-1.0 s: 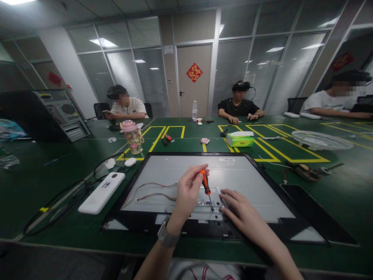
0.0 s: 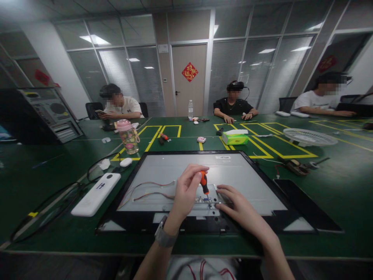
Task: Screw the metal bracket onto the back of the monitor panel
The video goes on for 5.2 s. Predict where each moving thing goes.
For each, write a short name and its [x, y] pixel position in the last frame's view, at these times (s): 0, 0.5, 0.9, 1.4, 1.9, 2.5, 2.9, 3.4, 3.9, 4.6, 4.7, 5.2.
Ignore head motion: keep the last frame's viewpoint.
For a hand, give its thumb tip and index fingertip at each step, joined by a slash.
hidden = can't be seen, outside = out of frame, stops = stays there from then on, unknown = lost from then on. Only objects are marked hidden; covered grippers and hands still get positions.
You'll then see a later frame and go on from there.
left hand: [203, 171]/[210, 170] [205, 173]/[207, 168] [203, 172]/[208, 168] [203, 172]/[208, 168] [200, 171]/[207, 166] [201, 170]/[204, 166] [201, 170]/[206, 170] [202, 171]/[206, 171] [200, 169]/[204, 164] [201, 170]/[206, 168] [197, 169]/[205, 167] [200, 170]/[206, 163]

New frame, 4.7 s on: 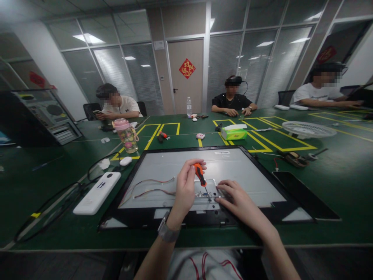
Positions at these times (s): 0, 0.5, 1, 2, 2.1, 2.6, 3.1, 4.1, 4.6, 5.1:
left hand: [195, 164]/[203, 162] [198, 165]/[204, 158] [201, 166]/[205, 157] [202, 168]/[207, 161] [199, 166]/[206, 159] [203, 168]/[205, 160] [203, 168]/[206, 163] [200, 167]/[206, 167] [196, 165]/[205, 166] [201, 167]/[206, 170]

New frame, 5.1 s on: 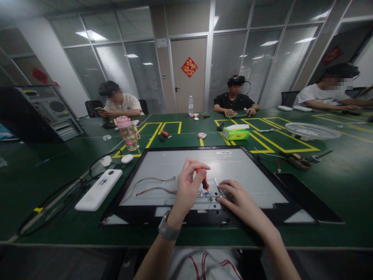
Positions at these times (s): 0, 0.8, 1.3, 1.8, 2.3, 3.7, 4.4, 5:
left hand: [204, 167]/[209, 169] [204, 167]/[209, 161] [205, 167]/[207, 167] [203, 166]/[205, 165] [199, 164]/[204, 163] [198, 164]/[206, 161] [202, 166]/[208, 160] [205, 168]/[208, 165]

